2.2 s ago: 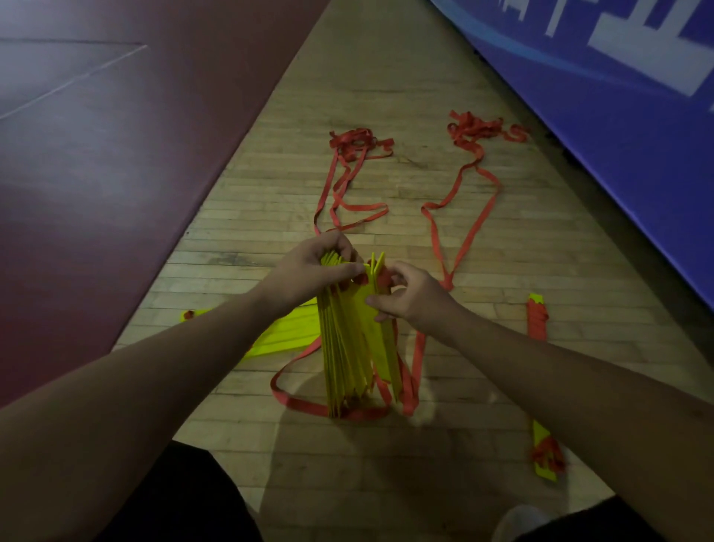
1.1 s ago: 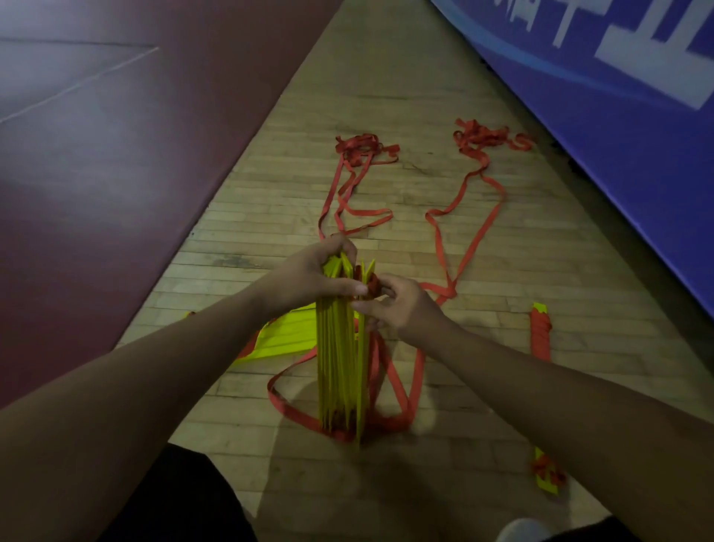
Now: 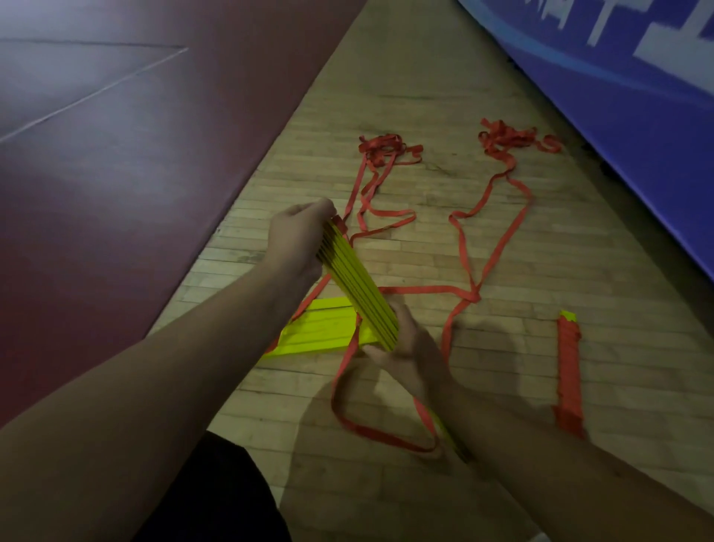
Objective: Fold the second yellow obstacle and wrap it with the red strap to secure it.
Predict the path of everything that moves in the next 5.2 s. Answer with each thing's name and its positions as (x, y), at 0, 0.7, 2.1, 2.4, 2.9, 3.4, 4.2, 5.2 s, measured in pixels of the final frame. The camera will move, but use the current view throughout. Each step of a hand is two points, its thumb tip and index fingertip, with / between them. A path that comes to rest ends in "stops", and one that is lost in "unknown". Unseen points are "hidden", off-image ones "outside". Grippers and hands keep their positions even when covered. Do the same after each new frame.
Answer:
yellow slat agility ladder with red strap: (385, 330) (432, 341) (467, 307) (482, 262) (561, 244) (569, 250) (482, 276) (496, 318)
left hand: (334, 213)/(334, 213) (401, 223)/(410, 231) (376, 242)/(365, 213) (387, 297)/(396, 298) (439, 352)/(410, 333) (453, 343)/(437, 324) (383, 305)/(383, 258) (399, 297)/(400, 230)
right hand: (365, 349)/(379, 308) (401, 347)/(395, 330) (440, 309)/(435, 294) (455, 256)/(461, 248) (548, 206)/(552, 217) (566, 210)/(569, 216) (493, 250)/(497, 247) (453, 327)/(446, 305)

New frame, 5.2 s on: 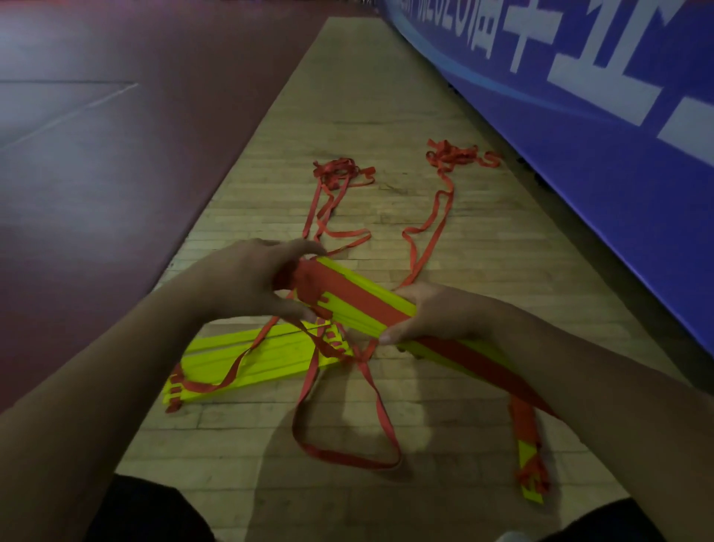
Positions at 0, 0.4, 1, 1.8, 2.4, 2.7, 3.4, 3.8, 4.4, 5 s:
yellow slat agility ladder with red strap: (413, 330) (402, 329) (352, 328) (330, 336) (329, 340) (317, 343) (326, 347) (334, 342) (353, 338) (333, 356)
left hand: (317, 320)/(322, 255) (326, 278)/(318, 260) (339, 251)/(332, 245) (315, 294)/(306, 295) (334, 298)/(317, 294) (307, 305)/(306, 299) (309, 311)/(303, 299) (315, 288)/(311, 290) (325, 286)/(320, 285) (327, 292)/(320, 300)
right hand: (376, 342)/(372, 321) (361, 308)/(362, 299) (317, 307)/(329, 277) (313, 325)/(319, 310) (311, 329)/(323, 304) (311, 337)/(303, 311) (310, 344)/(314, 316) (314, 326)/(322, 304) (325, 311)/(335, 289) (317, 338)/(334, 321)

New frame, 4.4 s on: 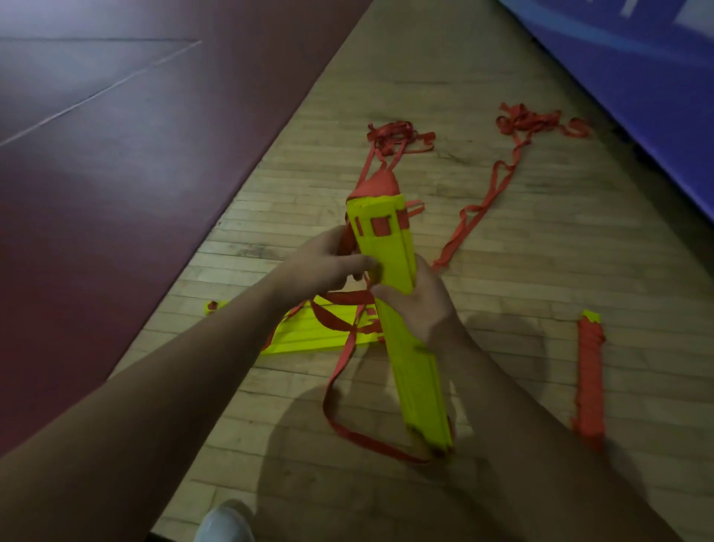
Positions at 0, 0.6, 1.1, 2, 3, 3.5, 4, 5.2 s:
yellow slat agility ladder with red strap: (402, 324) (376, 342) (357, 347) (362, 358) (387, 298) (393, 325) (435, 299) (444, 292)
left hand: (374, 258)/(369, 256) (376, 266)/(366, 275) (351, 297)/(354, 288) (348, 308)/(361, 293) (357, 162)/(338, 188) (388, 132)/(381, 149) (372, 202)/(352, 209) (358, 162)/(344, 179)
right hand: (371, 288)/(385, 263) (359, 318)/(380, 300) (361, 341)/(355, 312) (366, 330)/(346, 321) (341, 278)/(364, 250) (357, 330)/(348, 307) (397, 264)/(402, 278) (407, 255)/(409, 243)

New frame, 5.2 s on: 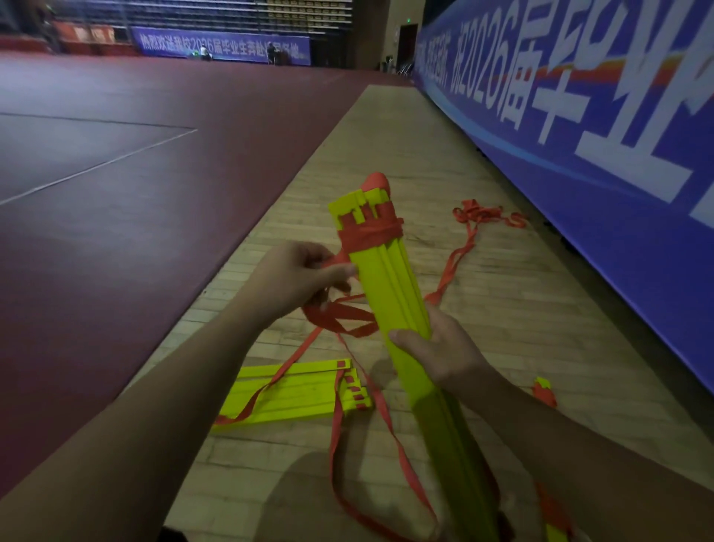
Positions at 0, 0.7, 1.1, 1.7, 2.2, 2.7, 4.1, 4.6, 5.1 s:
yellow slat agility ladder with red strap: (415, 358) (437, 369) (412, 372) (386, 360) (453, 362) (444, 368) (397, 388) (448, 386) (433, 397)
left hand: (357, 268)/(345, 277) (368, 291)/(360, 288) (362, 273)/(353, 290) (361, 248)/(354, 261) (336, 289)/(343, 297) (375, 297)/(374, 302) (306, 247)/(302, 270) (339, 315)/(334, 315) (346, 310)/(346, 316)
right hand: (388, 330)/(389, 321) (394, 340)/(400, 307) (375, 357)/(391, 294) (369, 339)/(356, 344) (421, 325)/(425, 338) (405, 355)/(407, 329) (383, 398)/(371, 399) (416, 376)/(415, 374) (411, 338)/(395, 380)

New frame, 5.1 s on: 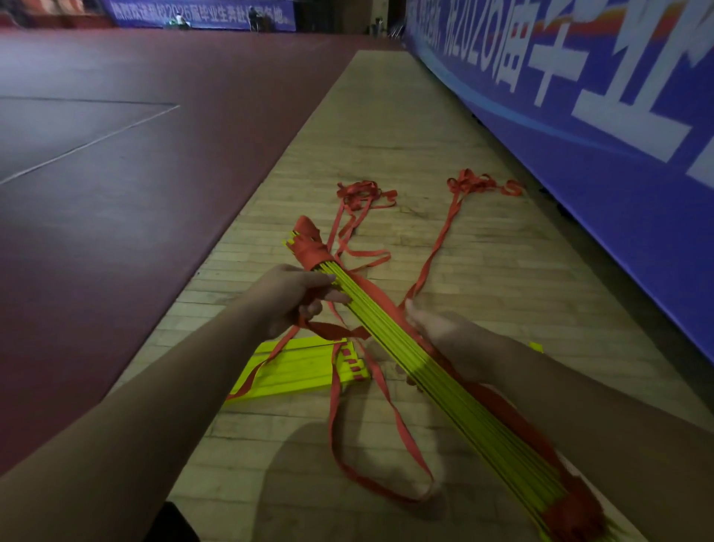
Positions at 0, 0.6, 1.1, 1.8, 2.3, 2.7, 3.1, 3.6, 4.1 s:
yellow slat agility ladder with red strap: (422, 363) (422, 342) (468, 336) (433, 345) (432, 344) (439, 342) (425, 355) (436, 359) (411, 341)
left hand: (333, 281)/(333, 287) (319, 271)/(327, 287) (316, 269)/(326, 279) (316, 286)/(330, 293) (331, 297)/(341, 315) (341, 309)/(349, 321) (334, 284)/(346, 292) (363, 290)/(358, 310) (351, 257)/(344, 288)
right hand: (399, 307)/(384, 348) (394, 315)/(394, 345) (429, 308)/(433, 301) (413, 308)/(404, 329) (392, 333)/(397, 329) (403, 320)/(407, 330) (395, 344)/(394, 339) (370, 353)/(395, 337) (371, 353)/(377, 320)

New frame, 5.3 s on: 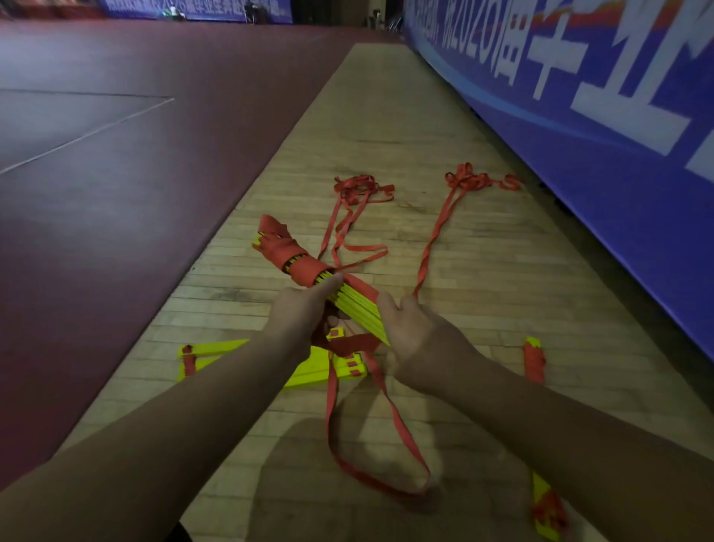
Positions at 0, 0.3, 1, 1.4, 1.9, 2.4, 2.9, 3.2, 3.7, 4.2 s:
yellow slat agility ladder with red strap: (396, 335) (391, 327) (409, 311) (401, 324) (370, 317) (414, 314) (383, 326) (371, 303) (376, 286) (354, 299)
left hand: (341, 274)/(340, 304) (323, 252)/(317, 272) (331, 262)/(330, 283) (343, 244)/(336, 273) (316, 244)/(312, 249) (327, 271)/(326, 285) (329, 254)/(327, 275) (315, 222)/(318, 255) (317, 233)/(326, 264) (321, 215)/(324, 253)
right hand: (388, 350)/(380, 306) (358, 338)/(389, 258) (393, 300)/(389, 304) (376, 336)/(373, 291) (352, 351)/(357, 336) (386, 322)/(388, 306) (363, 346)/(391, 304) (369, 343)/(365, 334) (369, 330)/(376, 302) (355, 301)/(357, 302)

